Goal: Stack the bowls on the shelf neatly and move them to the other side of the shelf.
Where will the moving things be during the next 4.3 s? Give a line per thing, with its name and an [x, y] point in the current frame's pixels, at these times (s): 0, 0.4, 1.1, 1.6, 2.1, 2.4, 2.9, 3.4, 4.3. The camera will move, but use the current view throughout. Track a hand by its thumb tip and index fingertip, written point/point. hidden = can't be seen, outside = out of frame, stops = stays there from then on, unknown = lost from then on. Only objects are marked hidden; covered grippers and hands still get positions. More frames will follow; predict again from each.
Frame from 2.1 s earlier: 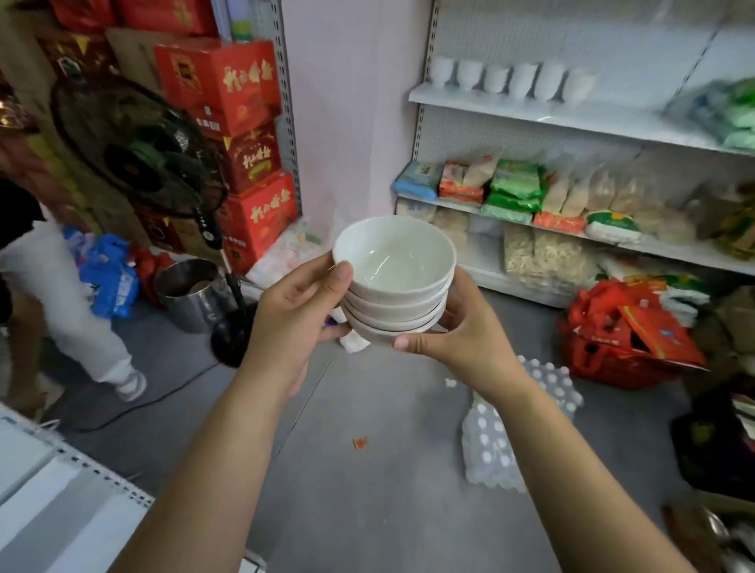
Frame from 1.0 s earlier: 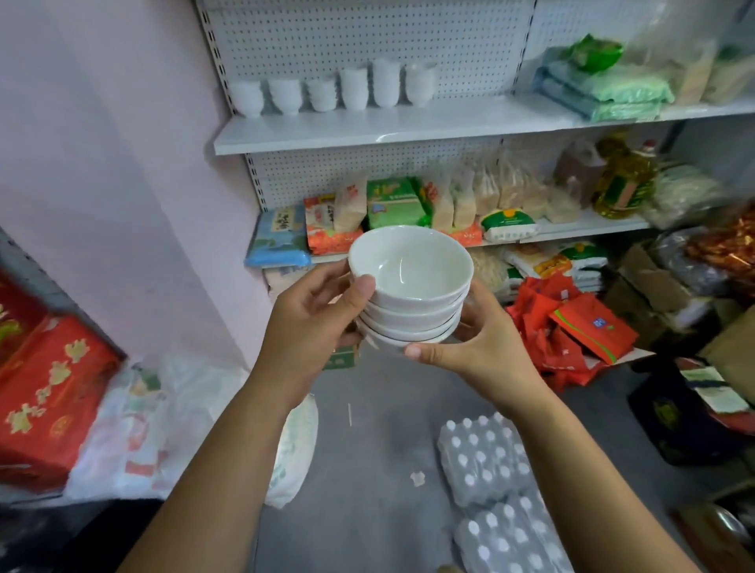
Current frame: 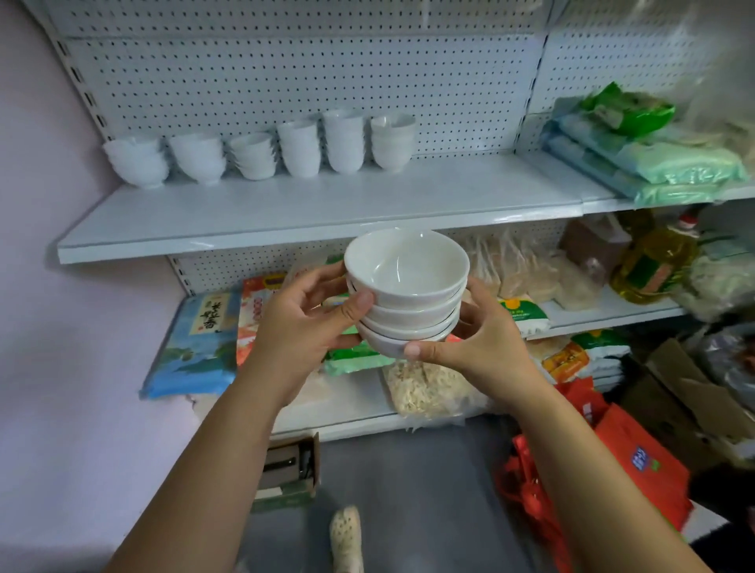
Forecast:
stack of white bowls: [406, 289] [402, 168] [439, 148] [450, 147] [449, 140] [445, 132] [443, 129] [442, 131] hidden
left hand: [367, 300]/[350, 267] [375, 170]/[373, 163] [421, 151]/[414, 150] [432, 151]/[426, 145] [432, 152]/[419, 147] [426, 175]/[403, 176] [423, 181]/[401, 179] [413, 182]/[402, 171] [186, 395]/[121, 394]
right hand: [409, 356]/[439, 274] [399, 222]/[435, 175] [437, 189]/[457, 159] [447, 185]/[460, 155] [444, 168]/[462, 144] [435, 157]/[458, 139] [432, 152]/[454, 138] [441, 165]/[452, 155] [220, 338]/[191, 301]

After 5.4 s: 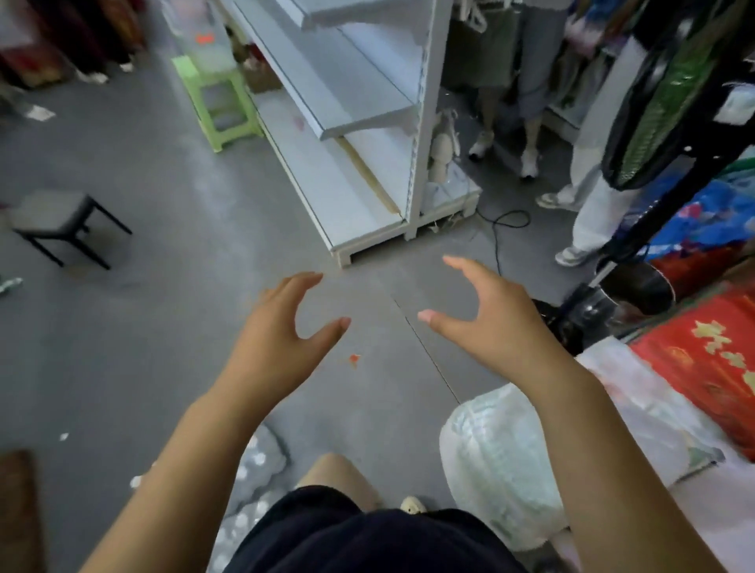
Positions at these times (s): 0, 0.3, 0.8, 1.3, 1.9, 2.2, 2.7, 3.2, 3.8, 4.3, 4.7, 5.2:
left hand: [347, 318]/[322, 274] [250, 249]/[221, 218] [157, 106]/[133, 77] [158, 29]/[137, 7] outside outside outside outside outside outside outside outside
right hand: [423, 310]/[445, 250] [316, 236]/[325, 187] [218, 116]/[233, 74] [197, 27]/outside outside outside outside outside outside outside outside outside

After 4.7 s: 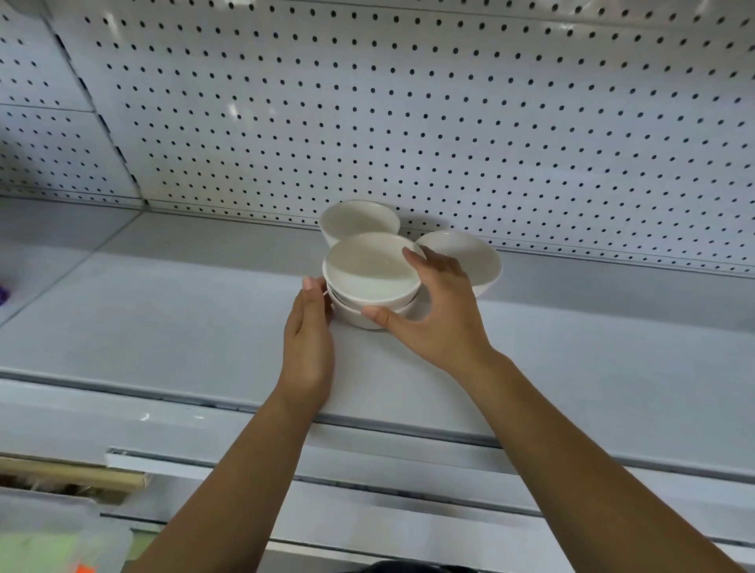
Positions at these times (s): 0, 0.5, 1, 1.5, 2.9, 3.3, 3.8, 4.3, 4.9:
white ceramic bowl: [373, 273] [373, 273] [372, 274] [373, 272] [375, 284] [303, 288] [285, 283] [285, 281] [289, 290]
white ceramic bowl: [368, 307] [373, 305] [372, 305] [373, 300] [382, 305] [317, 308] [300, 300] [300, 301] [296, 309]
white ceramic bowl: [466, 260] [466, 260] [460, 265] [463, 221] [374, 261] [300, 263] [279, 258] [279, 258] [283, 273]
white ceramic bowl: [359, 220] [359, 220] [359, 220] [359, 220] [359, 220] [360, 228] [359, 231] [326, 183] [275, 248]
left hand: [307, 280]/[336, 272] [377, 288]/[344, 257] [390, 310]/[339, 260] [380, 304]/[341, 259] [413, 315]/[322, 246] [346, 310]/[241, 255] [318, 294]/[210, 258] [292, 287]/[219, 250] [252, 283]/[225, 252]
right hand: [369, 307]/[405, 252] [443, 277]/[476, 240] [451, 283]/[477, 258] [464, 246]/[500, 212] [433, 224]/[426, 213] [372, 246]/[379, 220] [359, 250]/[369, 226] [339, 208]/[349, 167] [290, 274]/[294, 212]

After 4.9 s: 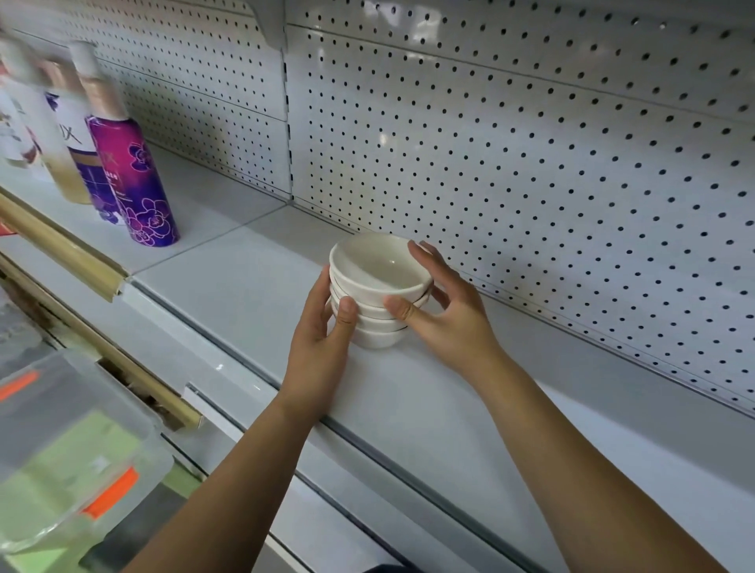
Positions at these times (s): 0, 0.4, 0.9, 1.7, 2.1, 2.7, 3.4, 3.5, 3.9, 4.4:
white ceramic bowl: [377, 312] [375, 314] [374, 313] [459, 385] outside hidden hidden hidden hidden hidden
white ceramic bowl: [377, 333] [373, 333] [370, 332] [450, 408] outside hidden hidden hidden hidden hidden
white ceramic bowl: [379, 295] [377, 296] [377, 296] [466, 362] outside hidden hidden hidden hidden hidden
white ceramic bowl: [380, 271] [379, 268] [379, 266] [483, 331] outside hidden hidden hidden hidden hidden
left hand: [350, 296]/[338, 261] [340, 286]/[342, 269] [347, 274]/[340, 236] [437, 347]/[433, 282] outside unknown
right hand: [385, 299]/[408, 245] [385, 303]/[411, 243] [375, 350]/[426, 283] [454, 424]/[515, 340] outside unknown

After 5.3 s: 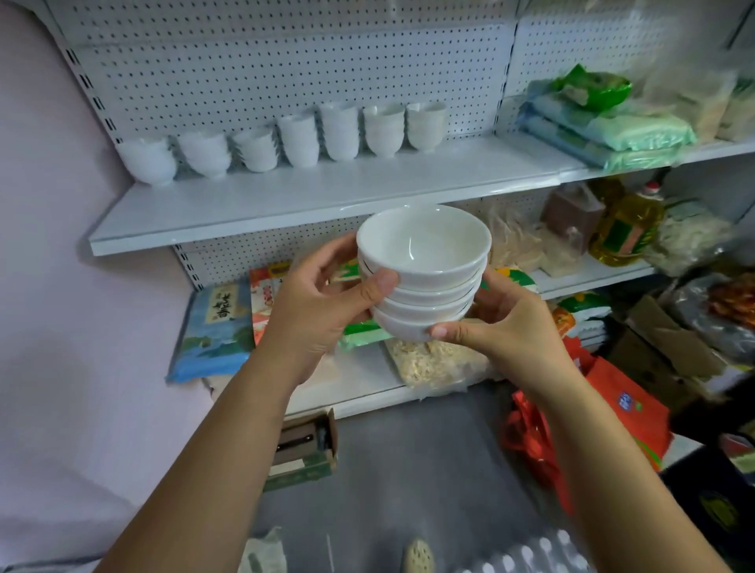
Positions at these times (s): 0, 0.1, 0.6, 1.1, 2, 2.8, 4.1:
white ceramic bowl: [422, 305] [422, 275] [420, 196] [399, 152] [446, 147] [456, 152] [471, 125]
white ceramic bowl: [421, 326] [421, 294] [419, 209] [397, 163] [446, 155] [457, 159] [471, 134]
white ceramic bowl: [423, 286] [423, 257] [421, 183] [400, 143] [447, 140] [456, 145] [471, 119]
white ceramic bowl: [423, 247] [423, 220] [422, 156] [402, 123] [447, 126] [455, 132] [471, 108]
left hand: [387, 283]/[368, 238] [391, 250]/[376, 212] [404, 169]/[387, 152] [384, 127]/[378, 120] [439, 128]/[428, 123] [445, 143]/[437, 119] [457, 117]/[452, 104]
right hand: [433, 336]/[446, 264] [433, 303]/[446, 238] [429, 215]/[439, 172] [402, 168]/[420, 133] [453, 160]/[456, 135] [455, 168]/[464, 139] [466, 138]/[483, 117]

